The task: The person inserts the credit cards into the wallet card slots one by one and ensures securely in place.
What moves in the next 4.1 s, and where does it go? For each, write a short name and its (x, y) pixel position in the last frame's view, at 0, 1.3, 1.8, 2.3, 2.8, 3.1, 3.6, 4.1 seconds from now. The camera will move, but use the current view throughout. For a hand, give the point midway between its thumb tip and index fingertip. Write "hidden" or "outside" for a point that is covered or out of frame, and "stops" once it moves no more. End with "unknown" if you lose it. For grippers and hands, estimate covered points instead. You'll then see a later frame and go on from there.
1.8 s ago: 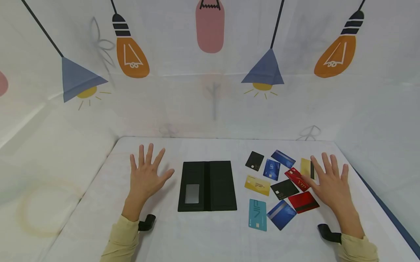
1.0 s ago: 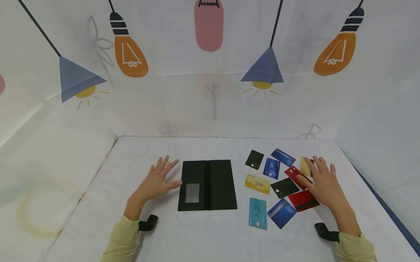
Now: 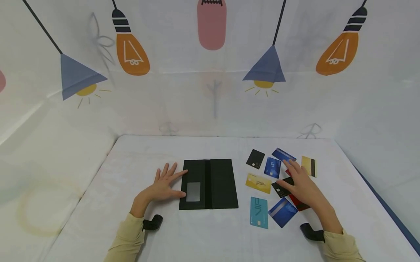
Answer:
gold VIP card: (259, 183) (258, 183) (258, 182) (257, 182) (257, 182) (258, 181) (259, 179) (261, 172)
right hand: (283, 173) (259, 184) (258, 182) (259, 184) (257, 180) (256, 179) (260, 177) (263, 169)

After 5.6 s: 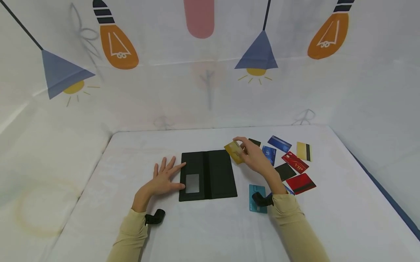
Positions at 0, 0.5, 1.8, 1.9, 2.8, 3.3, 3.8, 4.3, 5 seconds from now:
gold VIP card: (236, 152) (221, 149) (196, 148) (195, 148) (192, 149) (191, 149) (191, 148) (192, 148) (193, 152)
right hand: (238, 147) (223, 142) (197, 143) (197, 143) (195, 145) (194, 143) (194, 143) (195, 143) (196, 150)

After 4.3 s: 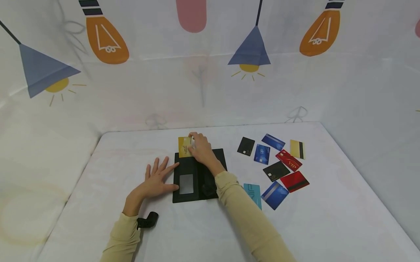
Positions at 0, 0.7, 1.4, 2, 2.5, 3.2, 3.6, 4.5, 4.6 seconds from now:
gold VIP card: (186, 147) (186, 151) (185, 153) (186, 156) stops
right hand: (189, 142) (190, 149) (189, 151) (188, 158) (188, 160) (193, 159) (207, 155) (232, 149) (235, 148)

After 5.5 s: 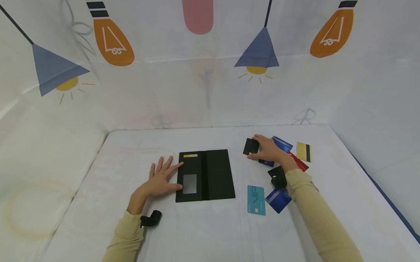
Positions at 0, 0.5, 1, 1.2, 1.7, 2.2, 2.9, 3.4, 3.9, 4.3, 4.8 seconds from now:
black chip card: (251, 147) (251, 148) (251, 148) (251, 147) (252, 147) (252, 146) (251, 144) (248, 142) (238, 142) (232, 142) (223, 143)
right hand: (253, 147) (253, 147) (253, 147) (252, 146) (253, 144) (254, 141) (254, 139) (251, 135) (241, 136) (235, 136) (225, 136)

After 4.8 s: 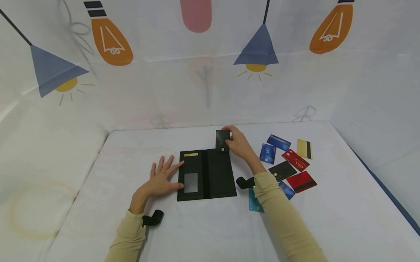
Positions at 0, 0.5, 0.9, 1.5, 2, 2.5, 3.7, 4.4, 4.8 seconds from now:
black chip card: (223, 141) (211, 143) (202, 144) (193, 147) (190, 148) (190, 149) (192, 149) (193, 151) (191, 154)
right hand: (225, 134) (212, 136) (202, 138) (193, 141) (190, 142) (190, 143) (192, 143) (193, 146) (192, 151)

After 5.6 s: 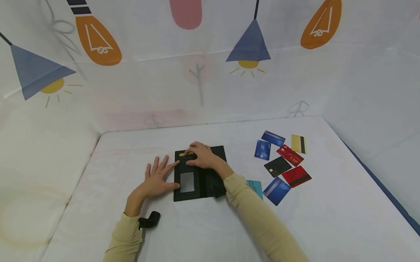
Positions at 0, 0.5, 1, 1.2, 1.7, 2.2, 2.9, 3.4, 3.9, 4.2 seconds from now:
right hand: (185, 160) (186, 161) (203, 155) (214, 152) (246, 146) (267, 147) (267, 152) (267, 149) (268, 143) (269, 139)

